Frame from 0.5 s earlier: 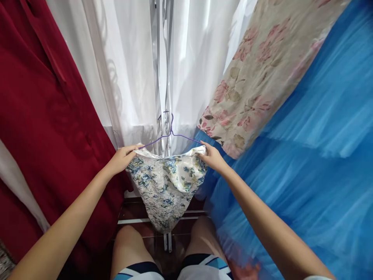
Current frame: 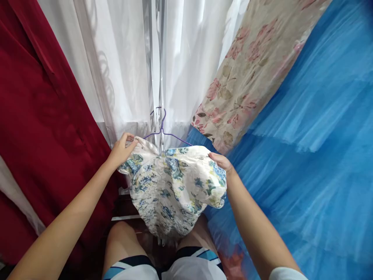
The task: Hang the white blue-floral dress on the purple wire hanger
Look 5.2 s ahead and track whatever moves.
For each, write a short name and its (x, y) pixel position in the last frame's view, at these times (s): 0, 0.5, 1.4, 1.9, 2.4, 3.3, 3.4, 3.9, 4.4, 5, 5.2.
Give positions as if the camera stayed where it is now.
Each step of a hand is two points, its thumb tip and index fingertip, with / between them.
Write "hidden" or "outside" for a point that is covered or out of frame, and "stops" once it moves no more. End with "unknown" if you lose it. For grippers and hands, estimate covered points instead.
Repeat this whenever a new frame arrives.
white blue-floral dress: (172, 187) (162, 189) hidden hidden (147, 198) (154, 183) (153, 184) (153, 189) (155, 174) (161, 218) (163, 217)
purple wire hanger: (163, 138) (161, 136) hidden hidden (153, 136) stops
left hand: (137, 142)/(137, 139) (121, 151)/(121, 150) unknown
right hand: (201, 152)/(196, 154) (199, 148)/(190, 150) (201, 242)/(179, 210) (190, 229)/(179, 223) (161, 200)/(165, 205) (159, 154)/(154, 160) (158, 143)/(153, 148) (155, 151)/(153, 158) (158, 173)/(156, 180) (160, 204)/(163, 199) (168, 190)/(170, 188)

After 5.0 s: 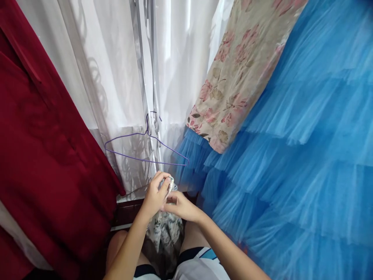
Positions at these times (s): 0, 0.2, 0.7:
white blue-floral dress: (164, 226) (166, 225) (195, 213)
left hand: (168, 181)/(170, 182) (171, 180)/(173, 181) (183, 208)/(181, 206)
right hand: (162, 211)/(165, 206) (169, 195)/(171, 193) (195, 168)/(193, 175)

